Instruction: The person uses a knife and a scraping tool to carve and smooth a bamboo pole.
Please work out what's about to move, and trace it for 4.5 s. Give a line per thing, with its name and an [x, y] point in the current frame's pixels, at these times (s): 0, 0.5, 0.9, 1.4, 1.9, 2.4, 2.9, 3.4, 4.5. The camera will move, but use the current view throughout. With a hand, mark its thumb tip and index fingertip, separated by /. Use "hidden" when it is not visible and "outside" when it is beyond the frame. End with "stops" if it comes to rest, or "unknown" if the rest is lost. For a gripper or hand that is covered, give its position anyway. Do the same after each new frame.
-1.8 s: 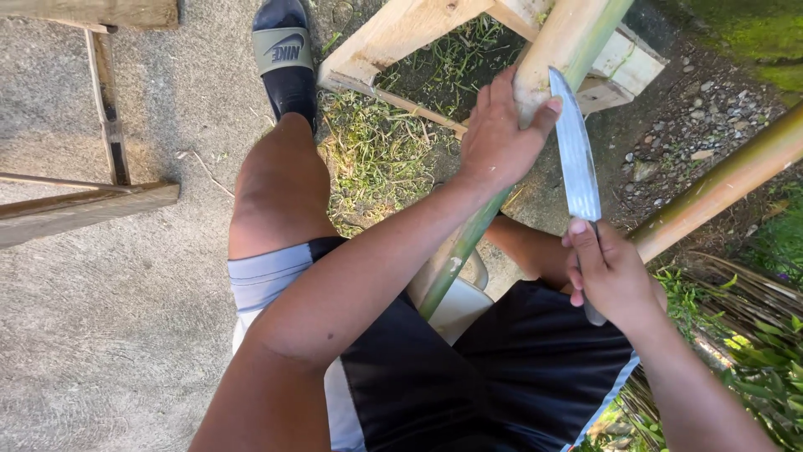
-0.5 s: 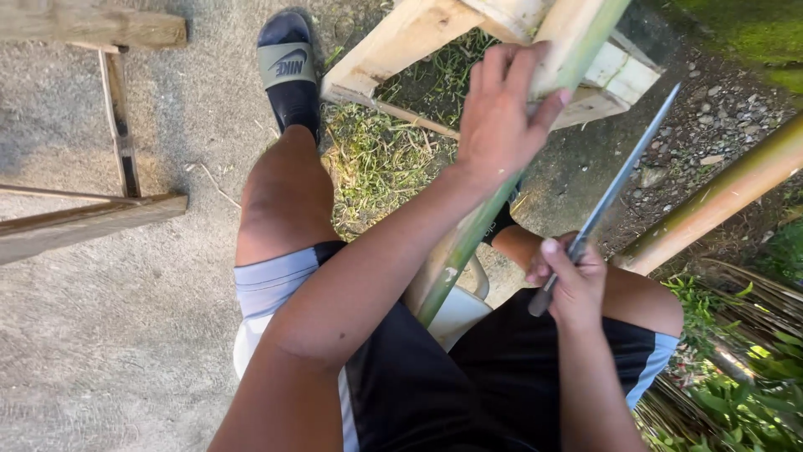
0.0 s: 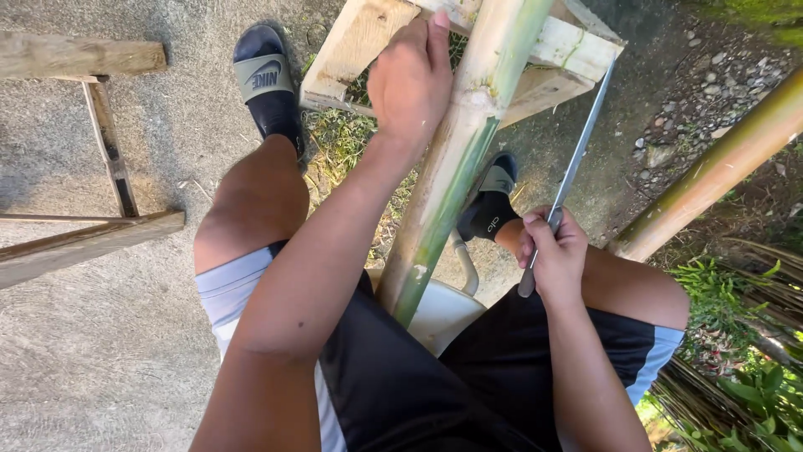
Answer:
steel knife with dark handle: [567, 182] [555, 172] [561, 153] [492, 104] [490, 98] [478, 75] [488, 106] [548, 82] [561, 93]
left hand: [449, 24]/[435, 43] [496, 66]/[485, 61] [440, 22]/[432, 50] [459, 93]/[452, 77] [466, 95]/[455, 79] [459, 78]/[462, 70] [472, 101]/[453, 68] [461, 86]/[453, 60] [503, 230]/[493, 137]
right hand: [528, 217]/[529, 219] [526, 210]/[525, 203] [534, 201]/[536, 203] [510, 136]/[548, 147] [507, 129]/[558, 142] [491, 112]/[545, 122] [509, 141]/[562, 154] [551, 128]/[540, 158] [558, 129]/[529, 156]

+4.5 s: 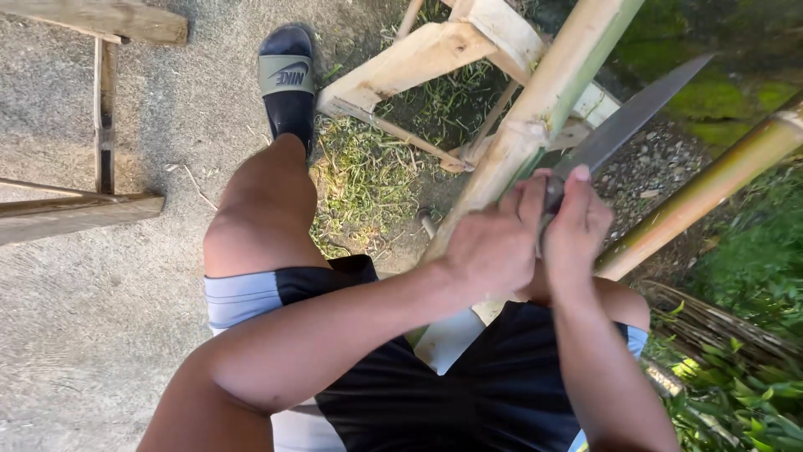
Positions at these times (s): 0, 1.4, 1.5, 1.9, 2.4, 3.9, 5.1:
steel knife with dark handle: [600, 144] [488, 91] [487, 96] [488, 99] [482, 101] [494, 102] [505, 83]
left hand: [530, 256]/[536, 171] [491, 98]/[448, 106] [496, 102]/[450, 105] [501, 106]/[452, 103] [491, 110]/[444, 118] [507, 114]/[452, 109] [518, 95]/[463, 79]
right hand: [589, 174]/[553, 193] [540, 46]/[566, 70] [542, 46]/[569, 71] [542, 45]/[566, 65] [541, 37]/[543, 49] [570, 52]/[573, 79] [587, 35]/[589, 69]

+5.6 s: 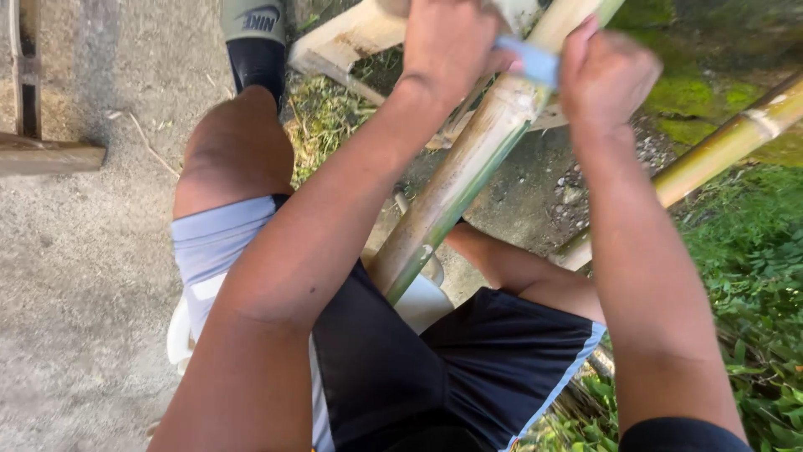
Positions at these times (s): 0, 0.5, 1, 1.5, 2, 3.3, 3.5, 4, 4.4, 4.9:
steel knife with dark handle: [506, 49] [511, 52] [506, 67] [520, 55] [525, 60] [536, 73] [534, 78] stops
left hand: [522, 57]/[475, 27] [523, 62]/[506, 32] [518, 75]/[498, 43] [533, 58]/[506, 27] [539, 60]/[510, 28] [544, 69]/[523, 28] [551, 66]/[534, 24] [553, 63]/[530, 23] [555, 55]/[529, 13] [561, 58]/[536, 9]
right hand: [591, 28]/[585, 67] [588, 35]/[576, 72] [577, 47]/[567, 80] [594, 40]/[577, 75] [599, 41]/[580, 77] [600, 51]/[567, 92] [592, 65]/[558, 100] [595, 62]/[568, 94] [596, 58]/[568, 86] [599, 62]/[565, 96]

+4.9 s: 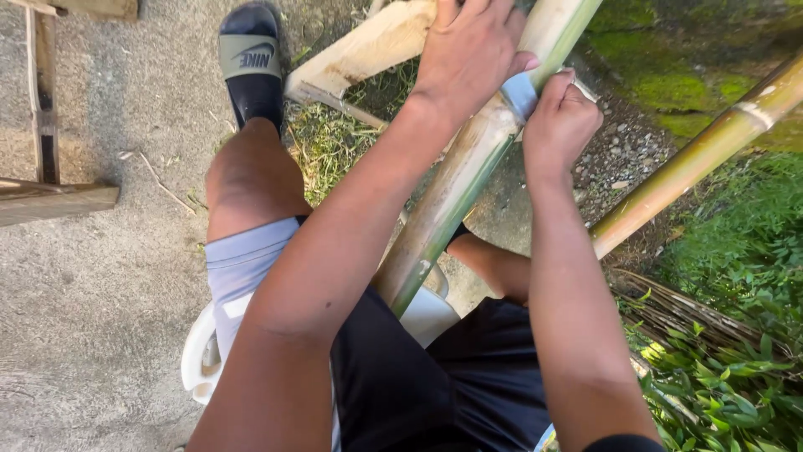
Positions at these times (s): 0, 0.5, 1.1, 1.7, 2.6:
steel knife with dark handle: [514, 85] [523, 78] [522, 74] [519, 78] [518, 15]
left hand: [538, 61]/[509, 17] [539, 53]/[501, 24] [540, 49]/[510, 16] [535, 49]/[500, 21] outside
right hand: [577, 61]/[549, 96] [579, 58]/[553, 90] [575, 61]/[556, 89] [575, 60]/[553, 94] [633, 92]/[638, 92]

